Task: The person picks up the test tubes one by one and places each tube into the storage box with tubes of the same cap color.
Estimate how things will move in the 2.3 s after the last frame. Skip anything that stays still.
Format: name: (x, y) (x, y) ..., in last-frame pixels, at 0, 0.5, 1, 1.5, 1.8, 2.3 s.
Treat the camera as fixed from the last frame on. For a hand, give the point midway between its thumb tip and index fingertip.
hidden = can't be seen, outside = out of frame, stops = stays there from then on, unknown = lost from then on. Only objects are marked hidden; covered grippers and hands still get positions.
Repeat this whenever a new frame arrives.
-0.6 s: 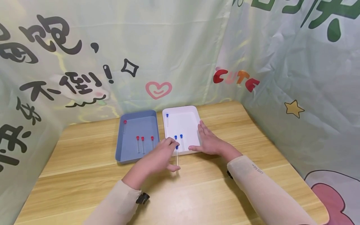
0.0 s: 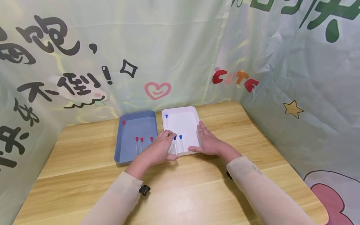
clear test tube with blue cap: (175, 146) (178, 139) (181, 137) (186, 138) (186, 139) hidden
left hand: (181, 147) (183, 139) (187, 138) (191, 139) (191, 139) unknown

